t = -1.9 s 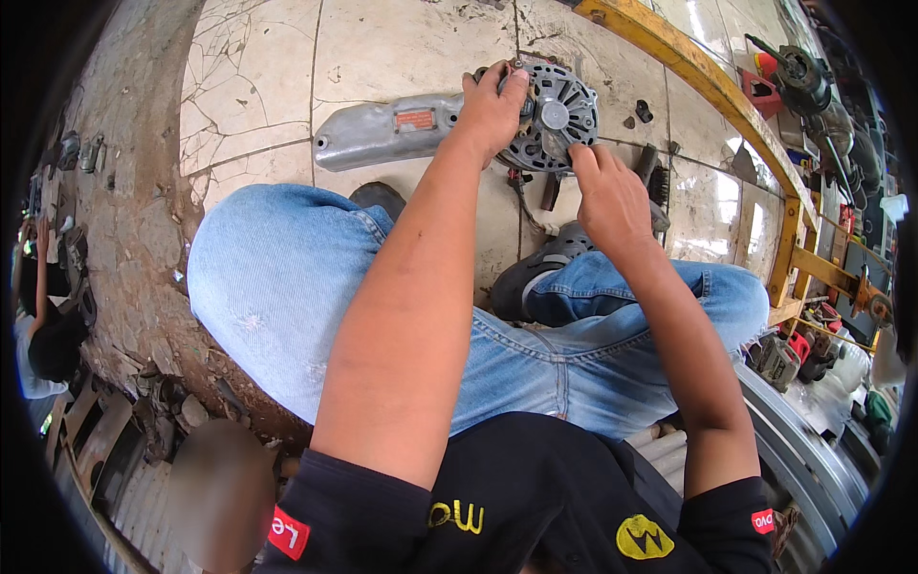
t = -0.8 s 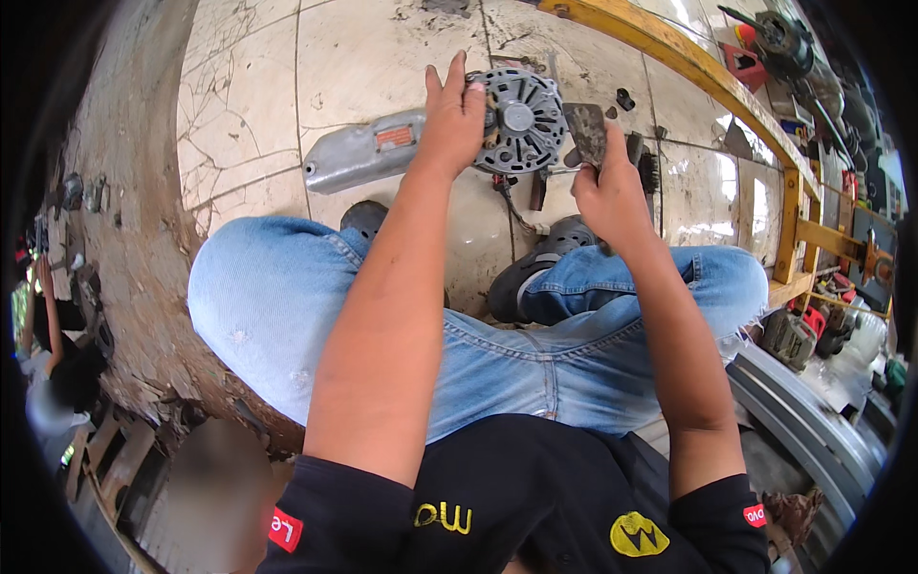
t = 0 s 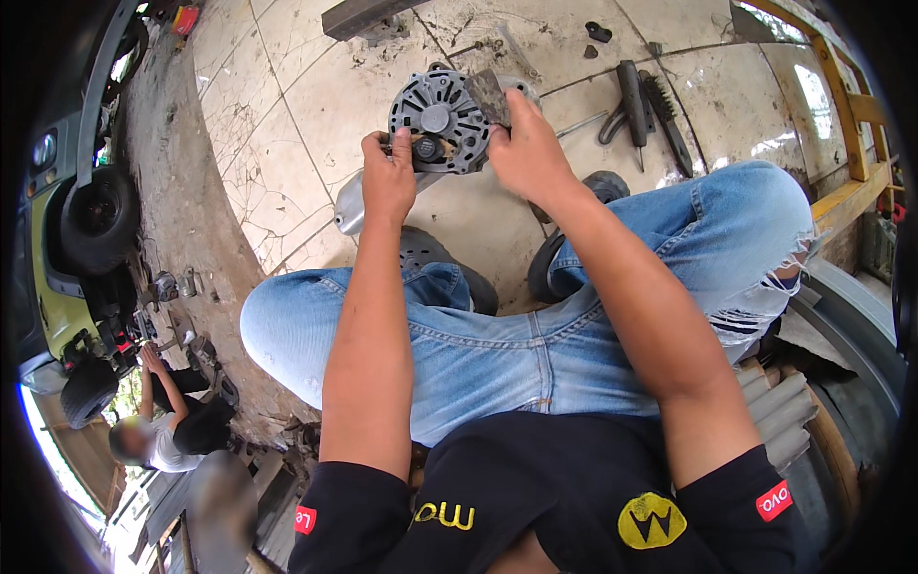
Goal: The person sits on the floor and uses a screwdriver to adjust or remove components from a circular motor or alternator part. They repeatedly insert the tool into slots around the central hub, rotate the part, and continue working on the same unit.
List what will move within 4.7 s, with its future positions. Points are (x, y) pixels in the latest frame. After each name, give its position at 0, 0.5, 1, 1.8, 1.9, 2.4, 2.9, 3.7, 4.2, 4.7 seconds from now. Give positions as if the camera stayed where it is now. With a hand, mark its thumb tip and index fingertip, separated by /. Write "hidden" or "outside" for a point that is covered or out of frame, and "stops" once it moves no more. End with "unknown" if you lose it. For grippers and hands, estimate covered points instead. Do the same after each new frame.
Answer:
rusty flat scraper: (505, 138) (501, 135) (491, 159) (497, 180) (497, 177) (492, 165) stops
left hand: (402, 129)/(385, 137) (403, 138)/(373, 124) (440, 145)/(385, 141) (450, 177)/(402, 100) (455, 177)/(402, 100) (469, 173)/(396, 110) (469, 168)/(402, 111) (466, 165)/(400, 111) stops
right hand: (498, 126)/(499, 97) (492, 112)/(500, 94) (480, 150)/(489, 120) (486, 154)/(491, 125) (484, 155)/(492, 126) (476, 146)/(490, 120) (472, 150)/(489, 129) stops

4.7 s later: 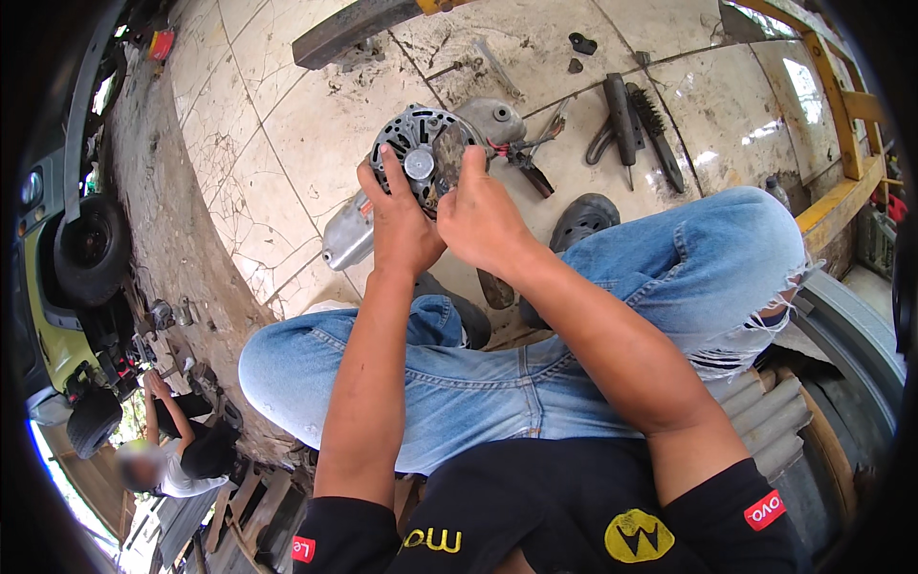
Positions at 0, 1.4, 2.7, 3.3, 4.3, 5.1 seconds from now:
rusty flat scraper: (468, 208) (480, 211) (468, 215) (466, 202) (479, 191) (510, 190)
left hand: (449, 197)/(377, 151) (437, 229)/(373, 153) (437, 230)/(375, 149) (440, 217)/(376, 144) (455, 206)/(381, 146) (455, 214)/(393, 140)
right hand: (450, 194)/(467, 169) (475, 213)/(474, 184) (472, 213)/(451, 178) (463, 203)/(449, 168) (459, 182)/(470, 162) (486, 170)/(496, 146)

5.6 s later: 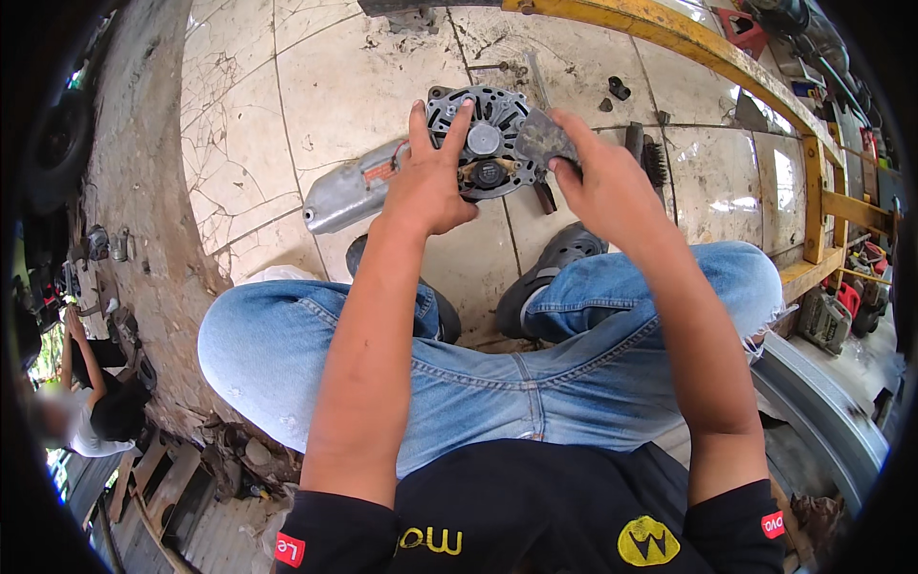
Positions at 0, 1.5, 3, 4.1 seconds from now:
left hand: (469, 208)/(467, 106) (488, 207)/(470, 100) stops
right hand: (559, 161)/(560, 121) (541, 154)/(542, 121) (545, 156)/(538, 124) (561, 158)/(543, 137)

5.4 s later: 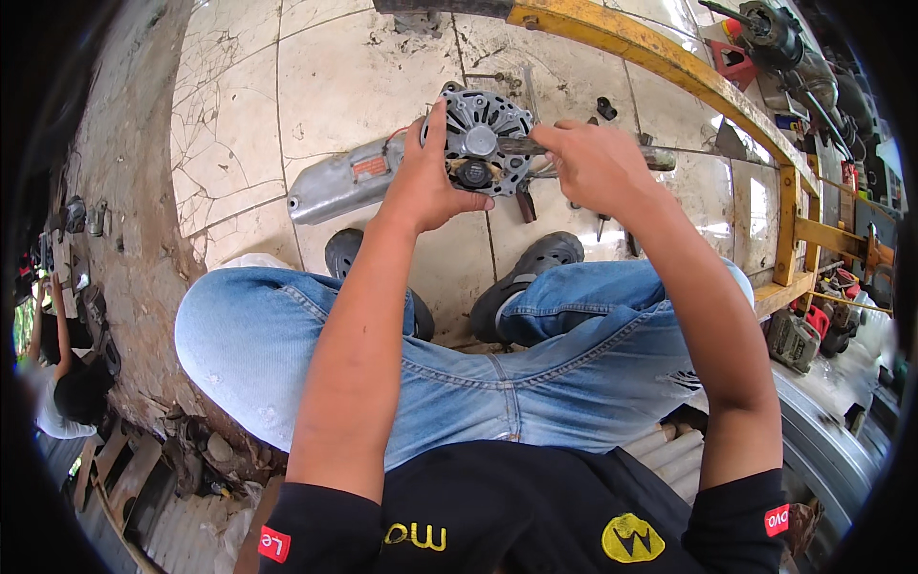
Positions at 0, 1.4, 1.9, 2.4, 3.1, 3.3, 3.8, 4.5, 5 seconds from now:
rusty flat scraper: (581, 151) (556, 200) (548, 209) (543, 209) (538, 217) (543, 215) (537, 208) stops
left hand: (487, 207)/(437, 98) (495, 204)/(438, 102) (510, 199)/(448, 103) (501, 198)/(453, 103) (504, 199)/(450, 107) (503, 203)/(451, 109) (505, 195)/(453, 105) stops
right hand: (561, 165)/(540, 147) (535, 160)/(545, 114) (530, 166)/(558, 136) (529, 169)/(553, 135) (523, 173)/(546, 134) (524, 169)/(550, 130) (526, 166)/(556, 126) (520, 168)/(551, 131) (520, 166)/(547, 130)

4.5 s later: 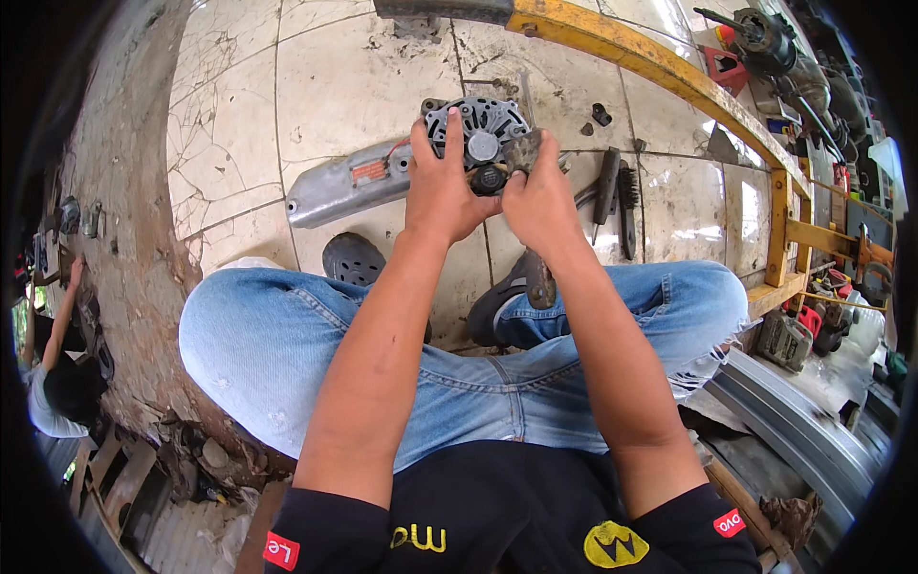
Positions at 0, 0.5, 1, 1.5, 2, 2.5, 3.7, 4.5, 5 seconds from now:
rusty flat scraper: (531, 215) (532, 219) (610, 179) (575, 201) stops
reddish-brown sandpaper piece: (522, 213) (522, 213) (522, 213) (515, 203) (500, 217) (546, 140) (516, 248) stops
slim steel screwdriver-like rod: hidden hidden (544, 176) (544, 176) (544, 176) hidden (564, 147) (583, 114) (548, 91)
left hand: (499, 199)/(449, 110) (499, 199)/(447, 109) (498, 203)/(441, 106) (497, 212)/(432, 110) (494, 213)/(423, 116) (491, 207)/(437, 108) (489, 221)/(442, 113) (485, 211)/(452, 106) unknown
right hand: (516, 174)/(546, 137) (516, 172)/(542, 136) (610, 143)/(612, 141) (529, 210)/(538, 200) (504, 228)/(503, 227) (547, 162)/(551, 135) (561, 138)/(558, 145) (555, 117)/(550, 129) (520, 107)/(518, 110)

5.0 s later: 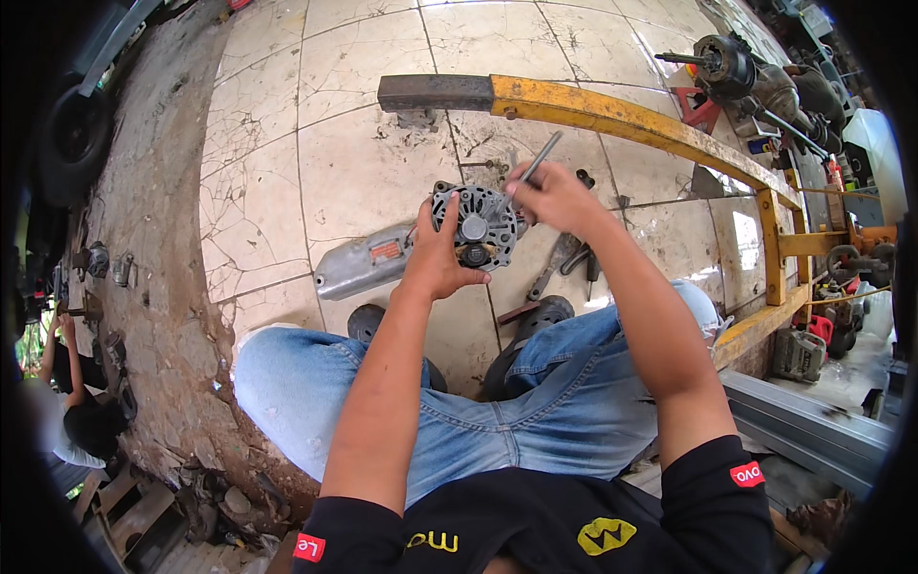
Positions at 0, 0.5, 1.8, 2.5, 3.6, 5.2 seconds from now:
slim steel screwdriver-like rod: (528, 172) (525, 171) (503, 159) (517, 151) (530, 150) (533, 210)
right hand: (508, 188)/(508, 190) (509, 186)/(514, 188) (486, 187)/(491, 185) (498, 168)/(501, 169) (510, 163)/(511, 166) (504, 215)/(500, 206)

